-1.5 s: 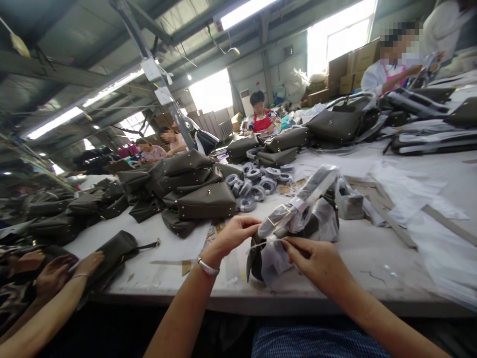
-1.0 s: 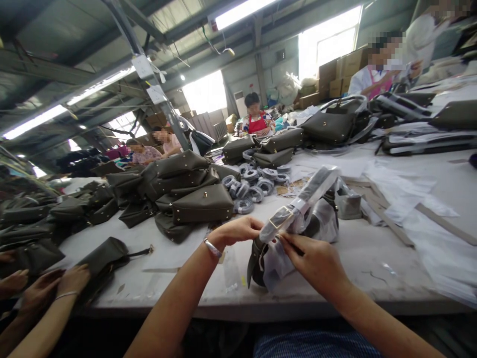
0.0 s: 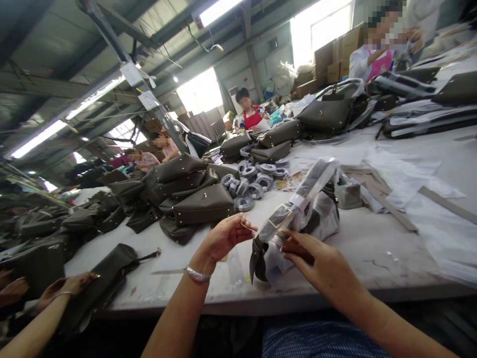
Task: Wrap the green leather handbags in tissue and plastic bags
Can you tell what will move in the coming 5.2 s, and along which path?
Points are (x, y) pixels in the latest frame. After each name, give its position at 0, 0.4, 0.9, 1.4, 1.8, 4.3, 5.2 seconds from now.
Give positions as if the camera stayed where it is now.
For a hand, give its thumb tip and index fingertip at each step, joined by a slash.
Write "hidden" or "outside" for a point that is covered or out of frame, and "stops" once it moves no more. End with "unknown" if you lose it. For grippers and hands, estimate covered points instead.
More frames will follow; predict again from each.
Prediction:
brown hang tag with string: (292, 246) (276, 266) (259, 232) (254, 236) (246, 238) hidden hidden
green leather handbag with gold clasp: (271, 152) (271, 152) (271, 152) (271, 152) (271, 152) (271, 152) (262, 135)
left hand: (243, 214)/(247, 224) (251, 227)/(250, 214) (266, 246)/(264, 221) (259, 243)/(262, 214) (258, 239)/(258, 233) unknown
right hand: (288, 250)/(283, 230) (288, 268)/(271, 269) (266, 232)/(253, 201) (261, 231)/(243, 219) (266, 229)/(253, 224) (286, 154)/(279, 149) (256, 126)/(259, 127)

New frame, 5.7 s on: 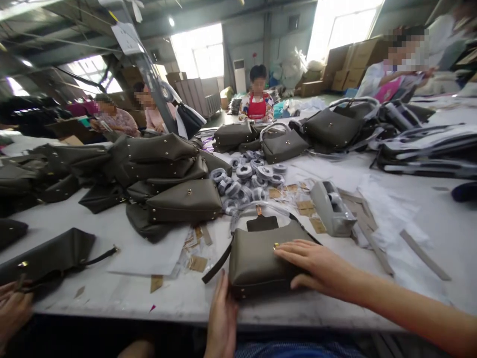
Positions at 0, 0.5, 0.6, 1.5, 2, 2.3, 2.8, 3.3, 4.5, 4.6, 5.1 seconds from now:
green leather handbag with gold clasp: (270, 257) (280, 273) stops
small yellow protective film: (276, 246) (276, 246) (276, 246) (281, 265) (280, 266) hidden hidden hidden (267, 248) (264, 243) (241, 275)
left hand: (226, 275)/(229, 267) (274, 313)/(274, 272) (273, 311)/(277, 270) (277, 266)/(283, 263) (280, 265)/(282, 264) (275, 270)/(279, 269) (276, 270)/(276, 271) (276, 270)/(280, 269) (269, 245)/(269, 248) (262, 238)/(261, 241) (213, 313)/(219, 305)
right hand: (289, 282)/(273, 255) (320, 293)/(298, 275) (317, 299)/(297, 272) (289, 282)/(285, 268) (287, 280)/(280, 261) (289, 282)/(280, 266) (291, 285)/(280, 270) (292, 284)/(280, 269) (293, 288)/(280, 269) stops

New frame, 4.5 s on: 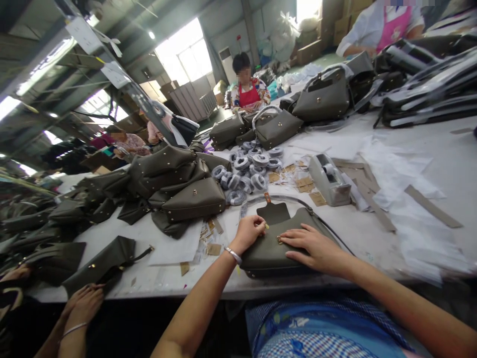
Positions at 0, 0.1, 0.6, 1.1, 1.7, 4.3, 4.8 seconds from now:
small yellow protective film: (265, 227) (260, 223) (247, 253) (233, 281) stops
white tissue sheet: hidden hidden hidden hidden hidden (314, 148) (306, 141)
left hand: (267, 224)/(267, 226) (258, 219)/(259, 222) (229, 285)/(233, 279) (224, 298)/(230, 288) (272, 267)/(283, 255) unknown
right hand: (287, 255)/(277, 242) (287, 255)/(277, 242) (289, 254)/(279, 240) (295, 259)/(284, 240) (312, 256)/(288, 248) (306, 154)/(307, 152) (303, 135)/(305, 137)

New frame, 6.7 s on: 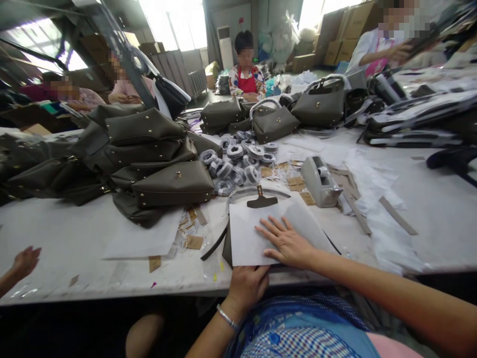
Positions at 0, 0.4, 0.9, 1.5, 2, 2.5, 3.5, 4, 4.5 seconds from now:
white tissue sheet: (272, 233) (275, 231) (273, 232) (273, 234) (273, 235) (273, 232) (268, 222) (270, 229) (283, 245)
left hand: (264, 273)/(271, 262) (272, 257)/(276, 240) (262, 248)/(267, 235) (262, 249)/(267, 236) (267, 259)/(269, 241) (264, 253)/(266, 237) (264, 221)/(254, 224) (261, 224)/(261, 218) (273, 262)/(272, 236)
right hand: (263, 254)/(256, 229) (265, 255)/(256, 230) (278, 245)/(267, 239) (280, 249)/(272, 248) (284, 254)/(271, 242) (290, 254)/(278, 234) (278, 220)/(281, 220) (274, 222)/(279, 219) (277, 226)/(280, 219)

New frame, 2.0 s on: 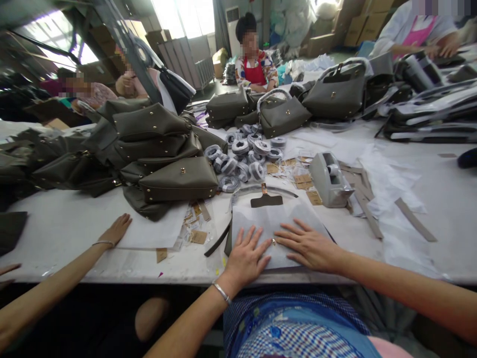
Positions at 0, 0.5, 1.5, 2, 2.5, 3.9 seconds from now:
white tissue sheet: (276, 234) (276, 226) (271, 220) (272, 223) (284, 237) (277, 248)
left hand: (269, 257)/(272, 240) (266, 252)/(268, 235) (267, 220)/(257, 221) (264, 222)/(264, 216) (274, 260)/(274, 235) (275, 267)/(280, 253)
right hand: (286, 254)/(273, 241) (292, 254)/(281, 233) (282, 219)/(285, 219) (278, 220)/(282, 217) (281, 225)/(284, 218) (280, 245)/(267, 239)

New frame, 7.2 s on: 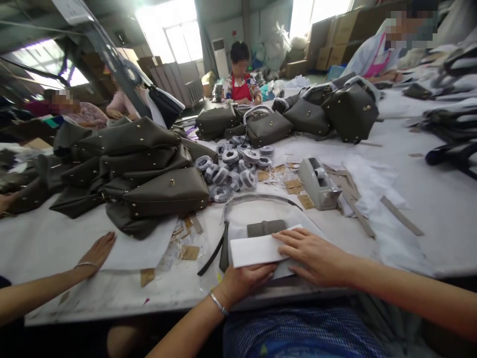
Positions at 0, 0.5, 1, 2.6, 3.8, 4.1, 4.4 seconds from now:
white rectangular foam pad: (265, 249) (269, 251) (269, 250) (274, 249) (275, 247) (273, 248) (273, 252)
left hand: (269, 276)/(275, 267) (269, 277)/(277, 267) (279, 278)/(282, 252) (273, 272)/(286, 255) (272, 276)/(283, 253) (268, 270)/(283, 254) (288, 276)/(290, 254)
right hand: (290, 267)/(280, 256) (289, 264)/(270, 254) (286, 265)/(272, 251) outside (317, 289)/(301, 281) (319, 271)/(303, 260) (315, 266)/(299, 256)

